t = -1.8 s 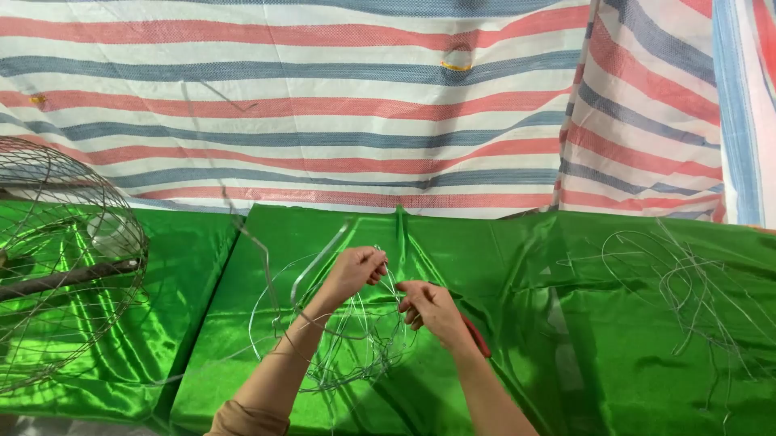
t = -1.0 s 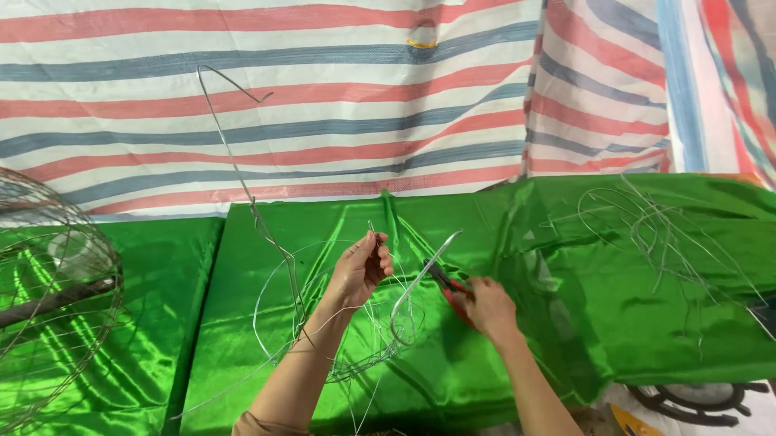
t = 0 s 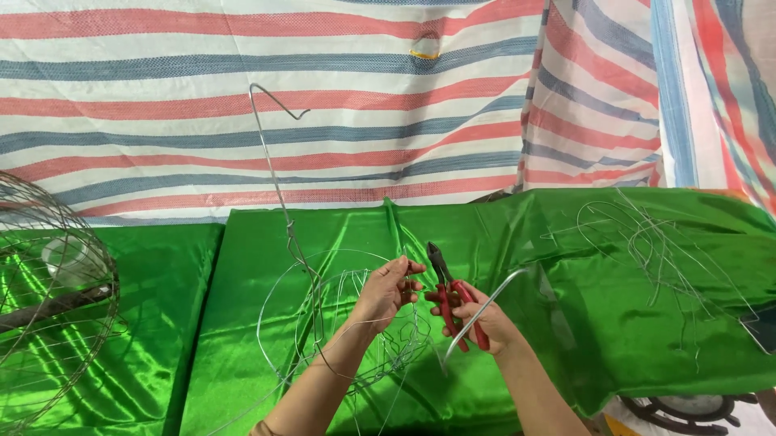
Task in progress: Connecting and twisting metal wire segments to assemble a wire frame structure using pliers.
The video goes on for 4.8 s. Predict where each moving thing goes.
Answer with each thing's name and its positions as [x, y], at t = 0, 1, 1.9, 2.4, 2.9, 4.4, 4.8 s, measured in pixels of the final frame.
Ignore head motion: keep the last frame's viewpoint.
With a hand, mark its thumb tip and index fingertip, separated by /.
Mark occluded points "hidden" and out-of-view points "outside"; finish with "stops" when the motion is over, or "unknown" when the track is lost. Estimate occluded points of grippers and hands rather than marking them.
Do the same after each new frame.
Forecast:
left hand: [403, 257]/[416, 267] [408, 265]/[418, 270] [410, 270]/[419, 285] [411, 275]/[418, 289] [410, 279]/[419, 294] [405, 267]/[415, 279] [406, 266]/[416, 278]
right hand: [454, 313]/[447, 286] [468, 306]/[456, 288] [451, 316]/[435, 292] [458, 323]/[450, 281] [468, 326]/[445, 280] [495, 327]/[449, 279] [496, 325]/[480, 313]

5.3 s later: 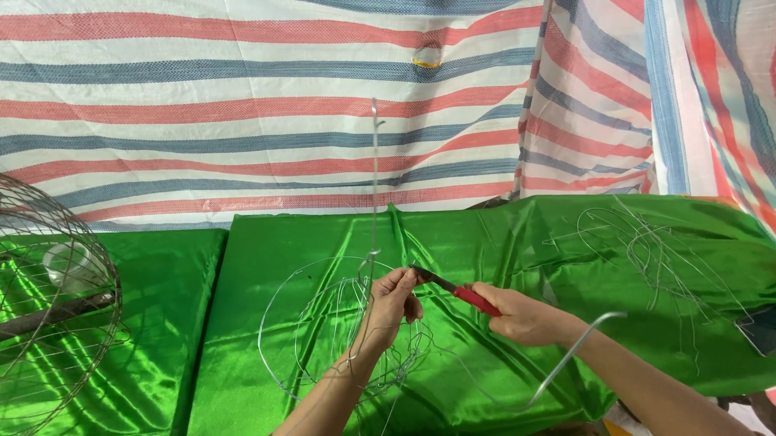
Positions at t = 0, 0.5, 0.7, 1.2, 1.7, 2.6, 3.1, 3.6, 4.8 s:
red-handled pliers: [462, 293] [459, 296] [456, 298] [452, 302] [458, 301] [456, 296] [454, 294] [450, 296] [455, 312]
left hand: [413, 268]/[424, 281] [413, 270]/[421, 278] [412, 271]/[419, 276] [414, 275]/[423, 283] [408, 274]/[418, 284] [404, 269]/[416, 282] [401, 269]/[408, 284] [402, 273]/[416, 278] [401, 274]/[407, 288]
right hand: [500, 331]/[477, 321] [494, 337]/[470, 324] [496, 343]/[478, 325] [481, 352]/[444, 310] [486, 345]/[474, 323] [481, 337]/[454, 311] [475, 339]/[455, 308] [478, 341]/[463, 310] [476, 352]/[456, 336]

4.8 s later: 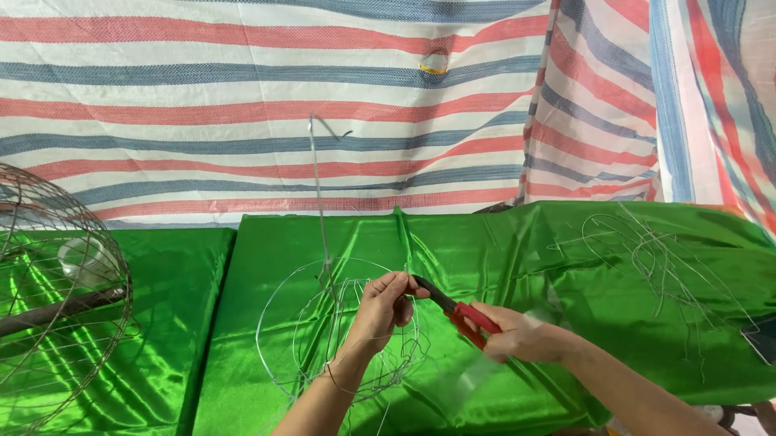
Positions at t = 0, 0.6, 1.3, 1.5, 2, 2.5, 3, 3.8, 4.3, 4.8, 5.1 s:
red-handled pliers: [461, 314] [460, 301] [458, 299] [453, 301] [453, 310] [460, 303] [465, 300] [470, 292] stops
left hand: [407, 275]/[413, 289] [410, 278]/[420, 289] [412, 279]/[421, 291] [410, 279]/[420, 291] [411, 277]/[424, 294] [414, 281]/[430, 295] [414, 284]/[431, 290] [415, 279]/[427, 283] [415, 279]/[426, 280] [418, 280]/[428, 277] [416, 283]/[428, 288]
right hand: [481, 354]/[462, 338] [487, 344]/[471, 328] [493, 340]/[468, 329] [496, 349]/[477, 332] [480, 357]/[470, 334] [488, 354]/[469, 324] [511, 347]/[490, 333] [512, 334]/[474, 306] [510, 342]/[472, 306] [518, 337]/[475, 297] [514, 340]/[461, 289]

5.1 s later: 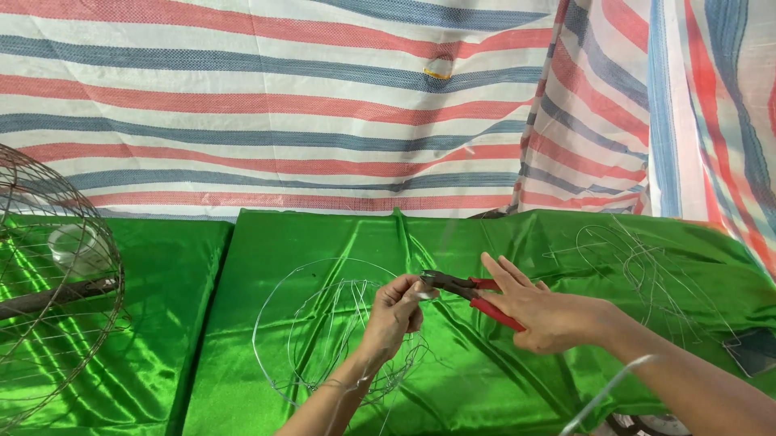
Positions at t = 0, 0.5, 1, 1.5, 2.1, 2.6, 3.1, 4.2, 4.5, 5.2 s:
left hand: [421, 283]/[433, 289] [425, 286]/[435, 282] [423, 284]/[436, 285] [422, 286]/[433, 296] [428, 300]/[434, 316] [429, 299]/[439, 308] [426, 294]/[430, 309] [424, 299]/[418, 311] [426, 296]/[426, 302] [408, 280]/[413, 290]
right hand: [520, 343]/[467, 291] [511, 361]/[473, 289] [488, 346]/[462, 305] [490, 337]/[465, 290] [479, 349]/[463, 296] [483, 340]/[463, 295] [490, 336]/[465, 295] [487, 327]/[461, 285] [484, 331]/[459, 286] [491, 342]/[463, 299]

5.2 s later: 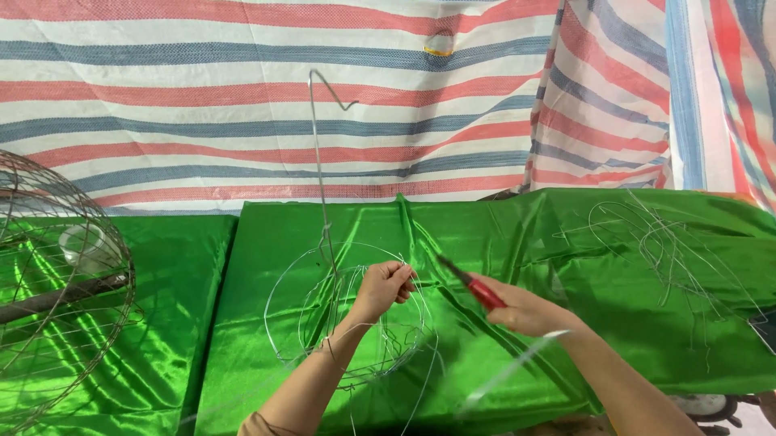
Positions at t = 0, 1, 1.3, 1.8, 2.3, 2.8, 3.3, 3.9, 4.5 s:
red-handled pliers: [477, 288] [498, 310] stops
round silver wire frame with hooked ends: [350, 314] [352, 317] [351, 315] [356, 313] [374, 293] [376, 265] [375, 290] [381, 281] [379, 298]
left hand: [408, 268]/[414, 277] [394, 287]/[398, 273] [345, 377]/[355, 364] [274, 286]/[273, 275] [317, 284]/[311, 261] [347, 245]/[344, 226] [343, 255]/[338, 233] [365, 244]/[357, 225] [382, 241]/[379, 245]
right hand: [493, 328]/[464, 284] [440, 301]/[433, 302] [458, 316]/[448, 315] [452, 333]/[443, 335] [459, 297]/[451, 295] [459, 263]/[450, 261] [452, 247]/[443, 245] [458, 246]/[450, 243] [451, 248]/[441, 247]

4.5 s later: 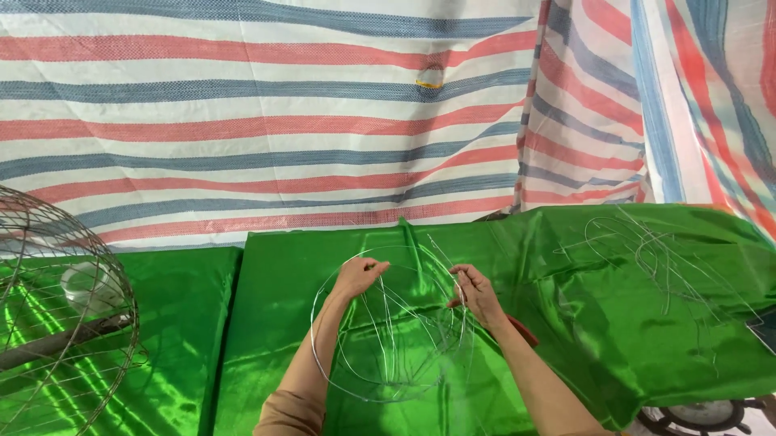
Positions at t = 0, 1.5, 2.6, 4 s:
round silver wire frame with hooked ends: [390, 325] [384, 352] [407, 357] [392, 360]
left hand: [390, 267]/[386, 271] [368, 286]/[370, 290] [403, 287]/[406, 286] [374, 291]/[377, 295]
right hand: [459, 271]/[449, 270] [466, 294]/[460, 293] [430, 311]/[423, 311] [476, 291]/[467, 292]

